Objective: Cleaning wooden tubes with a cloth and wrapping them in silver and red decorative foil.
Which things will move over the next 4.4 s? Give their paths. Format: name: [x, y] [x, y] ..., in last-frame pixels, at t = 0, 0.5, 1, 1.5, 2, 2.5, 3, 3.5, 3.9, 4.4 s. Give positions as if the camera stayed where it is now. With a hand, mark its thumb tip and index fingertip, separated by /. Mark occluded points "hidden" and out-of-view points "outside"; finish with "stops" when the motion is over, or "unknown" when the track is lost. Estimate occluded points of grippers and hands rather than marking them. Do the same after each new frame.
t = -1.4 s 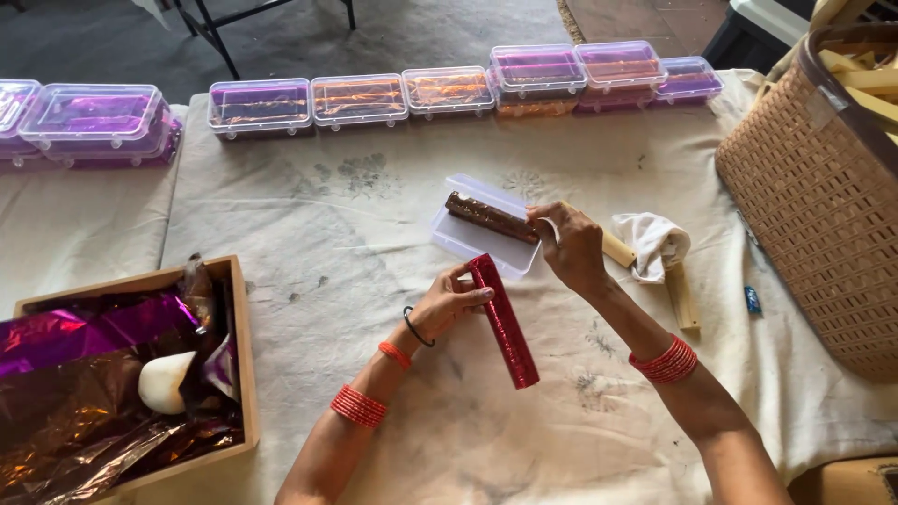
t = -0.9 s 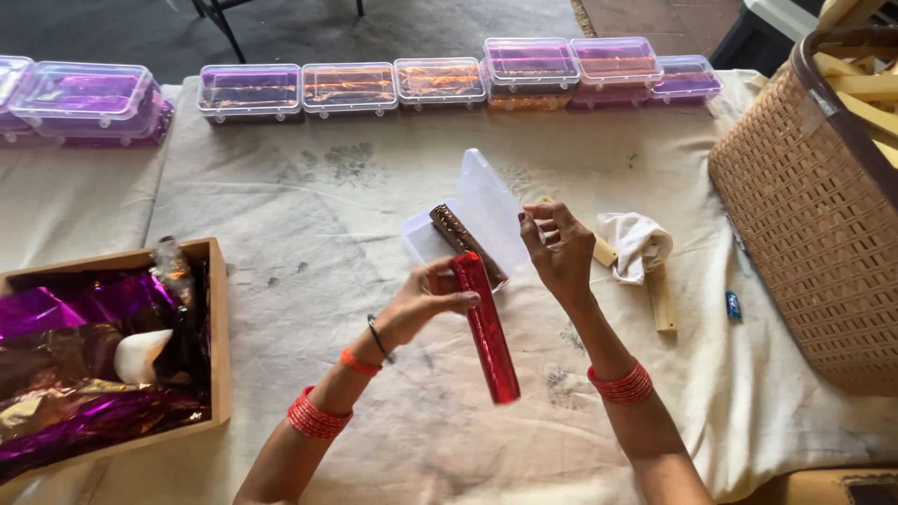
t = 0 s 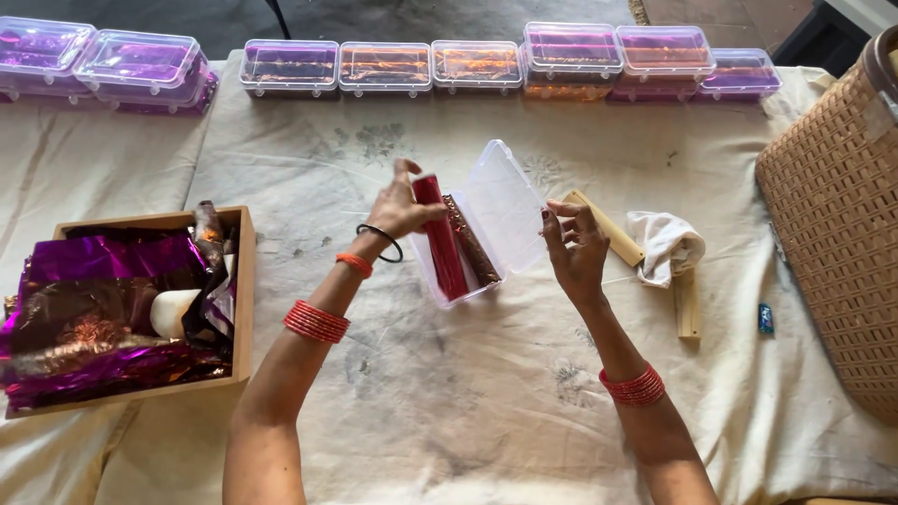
red foil-wrapped tube: [439, 237] [444, 265] [440, 270] [437, 265] [443, 270] [452, 273] [452, 275] [455, 281] stops
clear plastic box with hinged lid: [476, 231] [475, 247] [471, 246] [470, 247] [469, 249] stops
left hand: [440, 207]/[416, 173] [446, 236]/[440, 201] [447, 238]/[443, 224] [434, 269]/[447, 261] [443, 274]/[451, 265] [445, 270]/[459, 263] [448, 285]/[443, 251] [462, 294]/[444, 259] [443, 273]/[434, 242] [430, 265]/[425, 245]

